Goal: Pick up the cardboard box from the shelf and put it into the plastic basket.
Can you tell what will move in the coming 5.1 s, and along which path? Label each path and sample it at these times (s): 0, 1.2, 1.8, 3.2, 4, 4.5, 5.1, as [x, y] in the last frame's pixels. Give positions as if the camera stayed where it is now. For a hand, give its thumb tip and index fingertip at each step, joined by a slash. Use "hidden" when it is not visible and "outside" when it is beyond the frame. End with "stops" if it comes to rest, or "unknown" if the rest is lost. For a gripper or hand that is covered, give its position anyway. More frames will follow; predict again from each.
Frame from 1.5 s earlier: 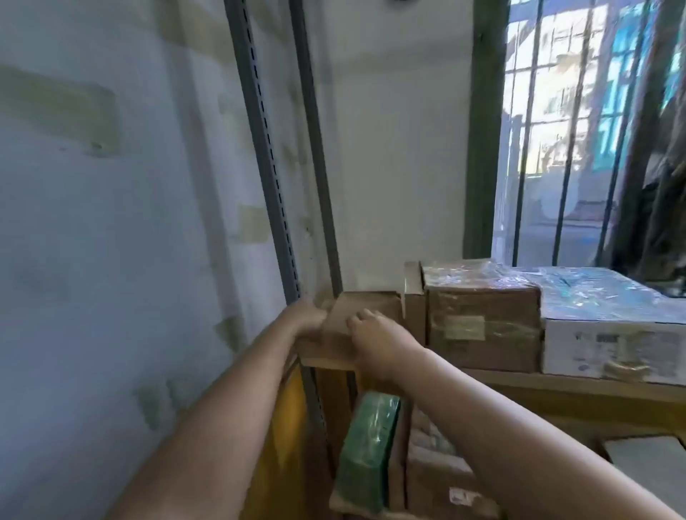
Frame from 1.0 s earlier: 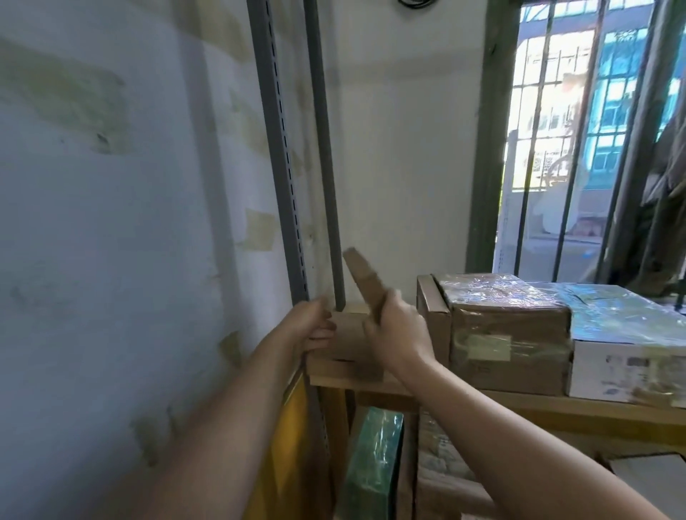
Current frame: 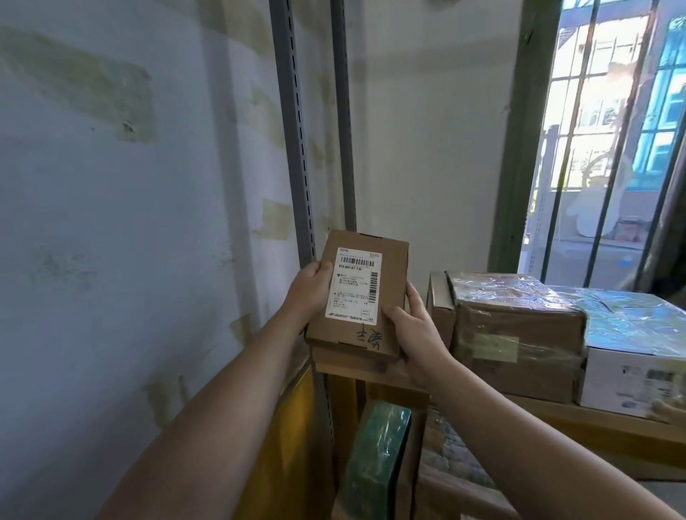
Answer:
flat cardboard box with label and handwriting: [359, 293] [375, 301] [366, 332] [378, 354] stops
flat cardboard box with label and one small sticker: [348, 358] [342, 337] [348, 253] [372, 263] [368, 288] [371, 318] [370, 327]
left hand: [329, 258]/[341, 270] [344, 291]/[329, 301] [324, 248]/[314, 256] [369, 271]/[359, 263] [335, 274]/[341, 275] [346, 302]/[346, 313] [343, 317]/[329, 327]
right hand: [386, 303]/[400, 276] [402, 322]/[398, 316] [377, 336]/[405, 332] [377, 283]/[389, 263] [403, 300]/[391, 296] [397, 323]/[394, 304] [422, 298]/[437, 295]

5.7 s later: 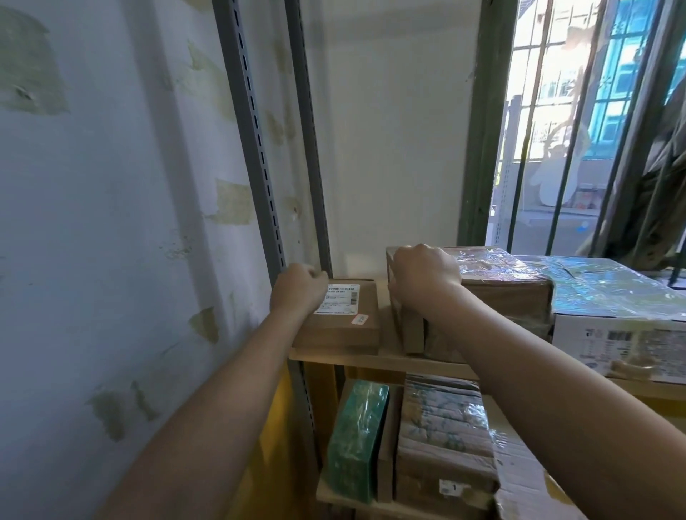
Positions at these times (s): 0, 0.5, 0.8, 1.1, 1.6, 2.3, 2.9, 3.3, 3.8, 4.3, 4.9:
flat cardboard box with two red-edged stickers: [405, 303] [383, 226] [374, 226] [375, 233] [375, 244] [456, 259] outside outside outside outside outside
left hand: [323, 270]/[325, 283] [361, 233]/[365, 235] [338, 220]/[330, 211] [337, 215]/[336, 207] [337, 223]/[337, 212] [390, 233]/[412, 253] [649, 297]/[682, 325] outside outside outside outside
right hand: [406, 276]/[404, 269] [427, 220]/[427, 220] [415, 247]/[416, 239] [416, 243]/[419, 222] [413, 250]/[418, 230] [504, 258]/[513, 237] outside outside outside outside outside

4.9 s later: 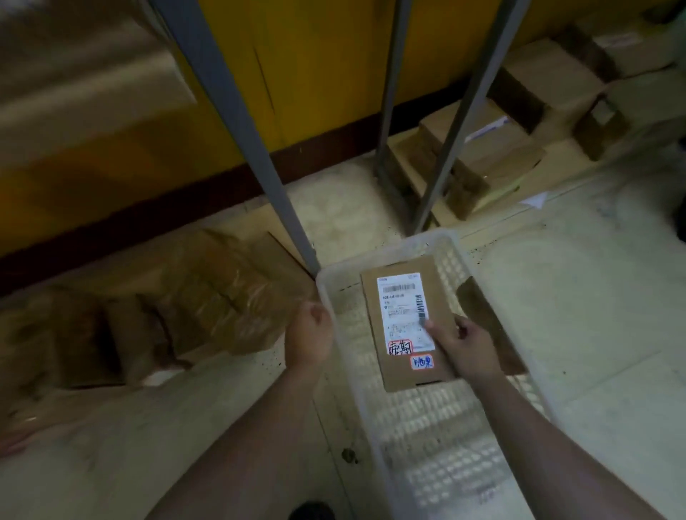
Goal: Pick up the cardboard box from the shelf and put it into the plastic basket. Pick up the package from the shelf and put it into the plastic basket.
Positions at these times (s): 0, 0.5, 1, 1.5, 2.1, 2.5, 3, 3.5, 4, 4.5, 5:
flat cardboard box with two red-edged stickers: [411, 323] [367, 330] [364, 331] [369, 349] [369, 349] hidden hidden hidden hidden hidden hidden
left hand: [321, 307]/[326, 312] [333, 301]/[330, 302] [333, 300]/[331, 302] [325, 274]/[317, 279] unknown
right hand: [426, 323]/[433, 322] [370, 332]/[381, 322] [370, 329]/[385, 328] [398, 279]/[400, 269] unknown

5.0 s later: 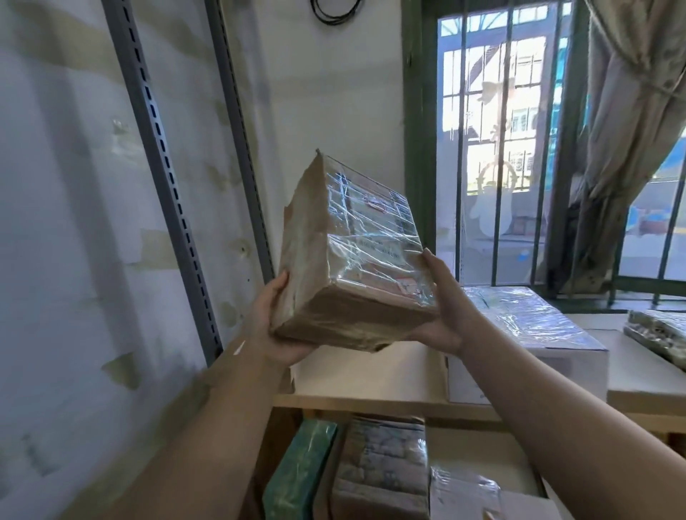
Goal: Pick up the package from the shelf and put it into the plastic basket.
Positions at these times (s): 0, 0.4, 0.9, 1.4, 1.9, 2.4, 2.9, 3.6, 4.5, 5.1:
brown package wrapped in clear tape: [354, 257] [358, 270] [363, 271] [327, 242] [362, 263] [373, 310] [359, 250] [471, 264] outside outside
left hand: [295, 273]/[324, 275] [309, 288]/[309, 275] [325, 275]/[332, 274] [326, 265]/[324, 273] [268, 247]/[279, 255] [310, 298]/[325, 303] [306, 256]/[332, 264] [406, 249]/[441, 261] outside outside
right hand: [416, 253]/[376, 270] [399, 262]/[379, 271] [405, 274]/[390, 273] [378, 275]/[396, 265] [434, 253]/[411, 266] [437, 240]/[420, 267] [410, 249]/[389, 249] [560, 265]/[512, 268] outside outside

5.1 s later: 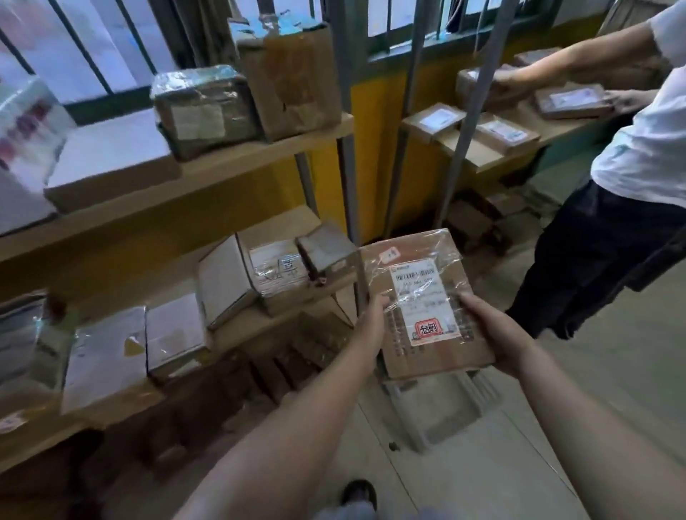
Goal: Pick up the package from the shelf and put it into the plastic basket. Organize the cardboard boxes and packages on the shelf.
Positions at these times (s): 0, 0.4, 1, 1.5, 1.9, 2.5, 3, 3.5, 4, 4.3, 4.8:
brown package wrapped in clear tape: [424, 305] [451, 302] [435, 333] [422, 347] [425, 341] [426, 342] [419, 339] [434, 332] [434, 332] hidden hidden
left hand: [388, 298]/[408, 313] [422, 292]/[425, 299] [418, 322]/[416, 333] [408, 342]/[411, 345] [412, 335]/[413, 340] [414, 338]/[417, 340] [406, 337]/[406, 339] [420, 302]/[416, 302] [404, 212]/[391, 222] [280, 185]/[269, 199] outside
right hand: [459, 296]/[441, 298] [469, 292]/[476, 297] [446, 331]/[446, 325] [432, 346]/[437, 341] [437, 339]/[444, 330] [437, 344]/[440, 333] [432, 346]/[435, 329] [442, 291]/[439, 287] [436, 189]/[432, 187] [366, 139]/[371, 153] [89, 151]/[117, 155]

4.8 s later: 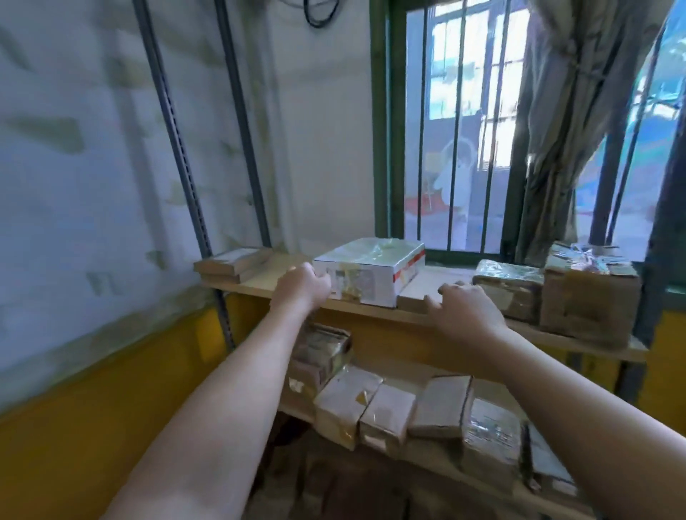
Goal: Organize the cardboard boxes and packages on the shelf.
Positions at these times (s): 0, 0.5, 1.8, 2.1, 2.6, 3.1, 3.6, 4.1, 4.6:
white taped carton with red stripe: [370, 269] [365, 268] [307, 230] [314, 232] [312, 227] [294, 253] [293, 263] [325, 267] [321, 265]
left hand: [327, 274]/[317, 280] [328, 253]/[327, 267] [293, 229]/[280, 240] [272, 226]/[285, 240] [264, 234]/[278, 235] [258, 242]/[268, 239] [261, 247]/[269, 246] [280, 244]/[285, 247] [231, 261]/[214, 263]
right hand: [431, 294]/[439, 298] [379, 253]/[388, 274] [289, 256]/[296, 240] [326, 239]/[356, 238] [322, 244]/[326, 237] [309, 246]/[307, 248] [304, 253]/[310, 253] [339, 258]/[343, 260] [332, 255]/[338, 259]

